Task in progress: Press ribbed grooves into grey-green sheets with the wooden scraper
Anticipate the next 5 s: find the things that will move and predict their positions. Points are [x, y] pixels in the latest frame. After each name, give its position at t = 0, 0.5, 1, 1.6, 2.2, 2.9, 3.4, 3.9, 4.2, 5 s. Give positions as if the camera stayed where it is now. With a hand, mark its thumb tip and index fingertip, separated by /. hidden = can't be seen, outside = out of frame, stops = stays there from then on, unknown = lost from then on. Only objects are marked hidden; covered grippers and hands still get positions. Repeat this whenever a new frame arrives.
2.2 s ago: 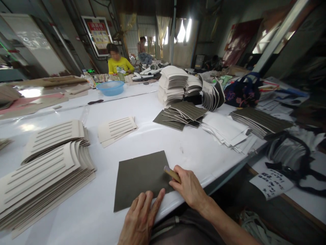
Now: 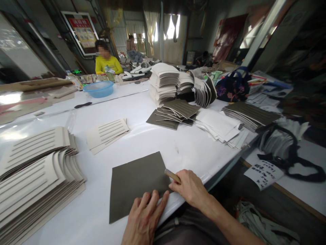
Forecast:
wooden scraper: [173, 176] [175, 218] [175, 214] [172, 211] [174, 210] [171, 216] [167, 198] [113, 165] [109, 167] [110, 169]
left hand: [151, 212]/[168, 193] [153, 177]/[156, 166] [154, 157]/[154, 154] [151, 155]/[150, 156] [150, 155]/[151, 151] [159, 157]/[156, 157] [135, 230]/[134, 210] outside/[120, 231] [121, 241]/[123, 223] [124, 232]/[124, 222]
right hand: [174, 184]/[178, 189] [177, 200]/[168, 191] [173, 199]/[166, 190] [175, 196]/[166, 188] [175, 194]/[167, 188] [174, 199]/[165, 190] [167, 187]/[157, 185] [112, 170]/[114, 172] [112, 174]/[111, 175] [113, 172]/[114, 173]

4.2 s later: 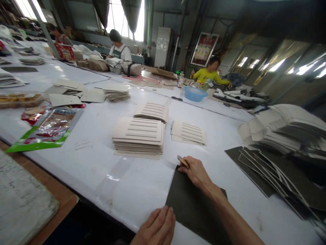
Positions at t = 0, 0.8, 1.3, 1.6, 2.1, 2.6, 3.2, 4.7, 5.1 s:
grey-green sheet: [197, 206] [196, 202] [197, 202] [200, 203] [202, 204] [201, 202] [203, 201] [200, 198] [200, 198]
wooden scraper: [183, 161] [181, 162] [179, 157] [188, 158] outside outside outside [206, 223] [215, 227]
left hand: [173, 234]/[176, 219] [175, 228]/[175, 219] [173, 229]/[176, 219] [183, 235]/[181, 221] [184, 237]/[193, 226] [180, 233]/[186, 222] [190, 222]/[192, 220] [205, 209]/[202, 217] [195, 203]/[194, 207]
right hand: [181, 168]/[182, 168] [181, 166]/[183, 169] [177, 165]/[182, 163] [187, 163]/[188, 166] outside/[196, 228] outside outside/[225, 237] [211, 212]/[205, 219] [219, 217]/[211, 220]

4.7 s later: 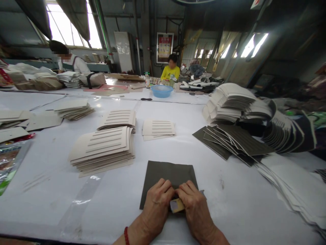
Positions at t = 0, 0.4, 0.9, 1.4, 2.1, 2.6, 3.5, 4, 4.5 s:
grey-green sheet: [170, 185] [170, 185] [170, 186] [168, 184] [169, 184] [167, 184] [169, 196] stops
wooden scraper: [177, 205] [185, 205] [185, 205] [177, 191] [186, 188] [174, 180] [180, 190] [180, 181] [195, 169]
left hand: [176, 193]/[175, 201] [166, 191]/[167, 195] [170, 194]/[171, 193] [172, 183]/[176, 188] [164, 181]/[166, 187] [170, 173]/[172, 178] [166, 182]/[169, 185] [158, 175]/[162, 177] [180, 184]/[185, 178]
right hand: [180, 193]/[176, 202] [187, 194]/[182, 200] [187, 194]/[181, 195] [176, 183]/[175, 189] [185, 179]/[180, 182] [173, 172]/[170, 176] [181, 183]/[176, 185] [180, 174]/[176, 179] [198, 171]/[194, 163]

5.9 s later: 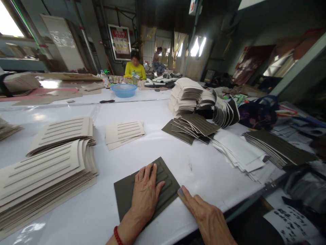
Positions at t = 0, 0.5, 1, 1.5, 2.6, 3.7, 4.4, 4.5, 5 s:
grey-green sheet: [147, 193] [147, 192] [153, 185] [153, 185] [156, 192] [156, 191] [157, 190] [157, 191] [146, 184]
wooden scraper: [183, 197] [164, 164] [180, 170] [178, 184] [179, 177] [179, 175] [138, 169] [144, 160] [177, 184]
left hand: [160, 181]/[157, 166] [159, 180]/[156, 166] [158, 193]/[174, 187] [157, 187]/[164, 175] [158, 204]/[167, 204] [158, 199]/[170, 198] [163, 200]/[170, 199] [160, 197]/[170, 193] [154, 183]/[154, 169]
right hand: [198, 207]/[181, 186] [170, 170]/[162, 162] [182, 172]/[177, 163] [189, 190]/[177, 175] [184, 178]/[174, 169] [183, 177]/[176, 170] [146, 166]/[146, 159] [150, 159]/[149, 153] [195, 198]/[175, 181]

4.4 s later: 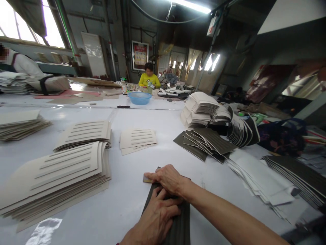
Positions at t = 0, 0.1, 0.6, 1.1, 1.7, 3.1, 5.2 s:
grey-green sheet: [169, 208] [168, 208] [156, 198] [154, 196] [155, 195] [159, 204] [158, 199]
wooden scraper: [149, 179] [156, 170] [189, 204] [184, 199] [160, 162] [169, 191] [173, 192]
left hand: [175, 220]/[183, 220] [172, 216]/[183, 214] [164, 198]/[165, 182] [164, 197]/[163, 180] [165, 199]/[161, 180] [166, 215]/[155, 183] [160, 209]/[156, 182]
right hand: [157, 177]/[157, 170] [162, 171]/[161, 164] [209, 224]/[188, 200] [204, 212]/[182, 193] [164, 176]/[164, 167] [174, 197]/[170, 188] [180, 201]/[173, 190]

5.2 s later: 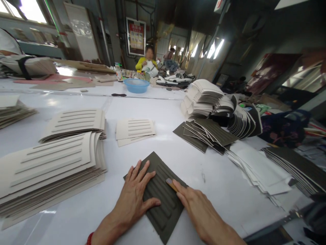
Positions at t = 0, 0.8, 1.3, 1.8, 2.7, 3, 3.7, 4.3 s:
grey-green sheet: [157, 191] [157, 191] [157, 188] [160, 188] [160, 186] stops
wooden scraper: [173, 184] [178, 186] [178, 178] [173, 193] [176, 189] [151, 162] [162, 174] [173, 184]
left hand: [160, 201]/[155, 174] [159, 201]/[154, 173] [160, 197]/[150, 169] [158, 202]/[151, 169] [150, 201]/[146, 163] [154, 198]/[144, 161] [151, 198]/[146, 163] [147, 194]/[143, 161]
right hand: [180, 194]/[173, 182] [194, 194]/[176, 182] [188, 188]/[176, 172] [187, 207]/[173, 188] [193, 197]/[173, 184] [159, 167]/[152, 159] unknown

